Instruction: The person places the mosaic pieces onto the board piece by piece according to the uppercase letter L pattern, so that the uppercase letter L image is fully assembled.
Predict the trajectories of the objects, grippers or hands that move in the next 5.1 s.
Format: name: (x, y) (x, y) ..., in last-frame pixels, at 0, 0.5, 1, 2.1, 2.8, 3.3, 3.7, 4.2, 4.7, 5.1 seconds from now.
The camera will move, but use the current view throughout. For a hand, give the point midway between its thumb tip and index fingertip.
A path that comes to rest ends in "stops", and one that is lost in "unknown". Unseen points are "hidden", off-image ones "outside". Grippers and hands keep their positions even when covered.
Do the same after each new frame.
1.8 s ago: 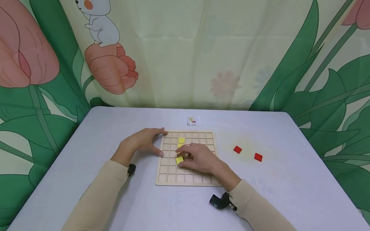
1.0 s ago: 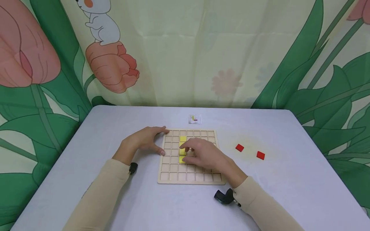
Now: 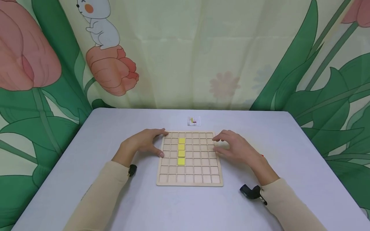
red square tile: (237, 149) (237, 149) (237, 149) (237, 146) (230, 144) (222, 143) (215, 142) (208, 142) (200, 145) (195, 148)
right hand: (216, 146) (226, 147) (237, 146) (241, 149) (232, 146) (224, 146) (218, 144) (209, 143) (201, 144) (197, 146)

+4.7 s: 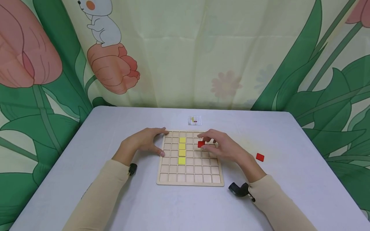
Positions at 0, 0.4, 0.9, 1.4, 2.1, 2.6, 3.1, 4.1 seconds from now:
red square tile: (201, 144) (196, 147) (192, 153) (190, 157) (190, 160) stops
right hand: (202, 144) (198, 146) (192, 151) (189, 156) (189, 159) (189, 160) (192, 159) (228, 157)

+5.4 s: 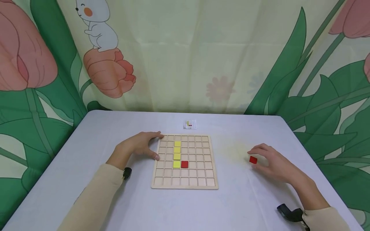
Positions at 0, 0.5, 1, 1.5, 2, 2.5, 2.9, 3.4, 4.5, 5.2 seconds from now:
red square tile: (253, 160) (253, 160) (253, 160) (252, 160) (243, 156) (234, 151) (226, 147) (213, 149) (192, 159) (192, 163)
right hand: (253, 162) (261, 163) (257, 164) (251, 161) (242, 157) (233, 153) (226, 149) (212, 150) (190, 159) (189, 162)

